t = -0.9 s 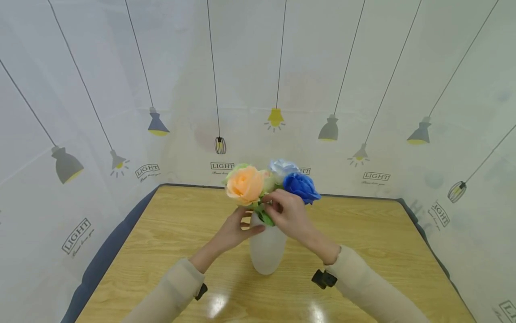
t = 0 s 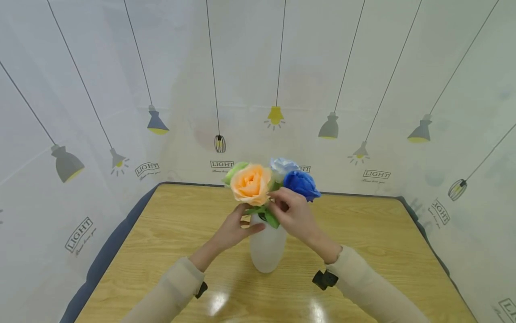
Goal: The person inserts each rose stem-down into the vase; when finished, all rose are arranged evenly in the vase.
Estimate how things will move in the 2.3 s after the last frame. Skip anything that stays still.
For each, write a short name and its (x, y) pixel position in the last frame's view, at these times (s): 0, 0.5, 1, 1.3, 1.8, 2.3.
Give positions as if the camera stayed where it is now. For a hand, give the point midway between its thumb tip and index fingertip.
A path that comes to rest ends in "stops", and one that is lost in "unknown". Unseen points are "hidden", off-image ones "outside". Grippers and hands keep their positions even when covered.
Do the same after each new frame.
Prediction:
peach-orange rose: (252, 184) (246, 195) (247, 199) (248, 203) (250, 203) hidden
right hand: (267, 199) (265, 208) (265, 212) stops

